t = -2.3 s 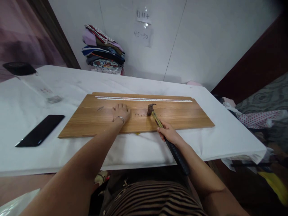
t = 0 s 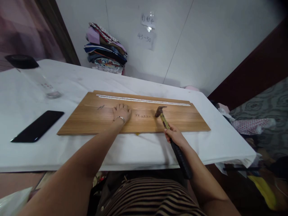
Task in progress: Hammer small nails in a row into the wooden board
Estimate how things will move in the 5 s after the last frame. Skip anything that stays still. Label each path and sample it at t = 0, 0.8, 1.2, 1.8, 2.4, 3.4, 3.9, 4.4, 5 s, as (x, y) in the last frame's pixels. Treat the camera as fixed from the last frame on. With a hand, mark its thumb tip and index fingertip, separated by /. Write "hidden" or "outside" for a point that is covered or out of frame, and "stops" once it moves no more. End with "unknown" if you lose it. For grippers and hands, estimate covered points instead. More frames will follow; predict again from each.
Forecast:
claw hammer with yellow and black handle: (170, 134) (166, 133) (164, 132) (163, 132) (160, 133) (161, 132) (164, 133) (166, 133) (170, 133)
right hand: (163, 130)/(163, 127) (160, 130)/(161, 127) (158, 129)/(158, 126) (156, 129)/(156, 126) (152, 129)/(150, 124) (154, 130)/(153, 126) (157, 130)/(156, 126) (160, 130)/(159, 127) (163, 129)/(161, 125)

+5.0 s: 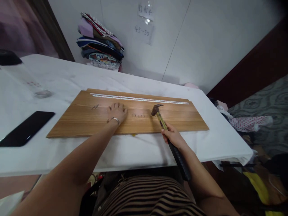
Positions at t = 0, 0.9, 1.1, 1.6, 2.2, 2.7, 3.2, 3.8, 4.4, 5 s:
claw hammer with yellow and black handle: (167, 133) (167, 136) (167, 136) (169, 137) (173, 128) (173, 127) stops
left hand: (126, 109)/(124, 107) (125, 109)/(124, 108) (125, 110)/(125, 109) (108, 110)/(110, 108) (90, 107)/(88, 109) (92, 112)/(92, 114) (97, 114)/(96, 113) (102, 115)/(103, 115) (122, 116)/(125, 114) (127, 117)/(131, 116)
right hand: (161, 130)/(159, 125) (160, 132)/(157, 125) (160, 132)/(158, 126) (162, 134)/(160, 129) (166, 125)/(167, 124) (166, 119)/(168, 118) stops

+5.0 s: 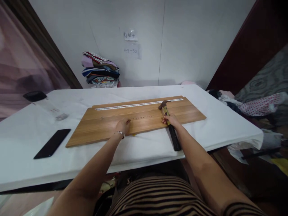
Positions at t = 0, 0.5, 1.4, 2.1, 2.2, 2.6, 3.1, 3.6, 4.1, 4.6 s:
claw hammer with yellow and black handle: (169, 122) (169, 123) (165, 121) (166, 123) (166, 123) (166, 123) (167, 122) (167, 125) (162, 129) (161, 131)
small metal nail: (130, 120) (128, 122) (130, 118) (148, 114) (149, 115) (149, 116) (150, 117) (150, 117) (150, 117) hidden
left hand: (128, 123)/(131, 121) (127, 123)/(128, 124) (127, 122)/(126, 123) (147, 113)/(148, 115) (147, 114)/(148, 116) (148, 115)/(149, 116) (149, 116)/(150, 118) (128, 112)/(126, 112) (127, 114)/(124, 114) (127, 115)/(125, 114)
right hand: (163, 117)/(164, 117) (163, 118)/(164, 118) (160, 117)/(162, 117) (160, 116)/(162, 117) (160, 116)/(162, 117) (160, 116)/(163, 117) (160, 116)/(163, 117) (160, 118)/(162, 119) (154, 122)/(157, 123) (153, 123)/(156, 124)

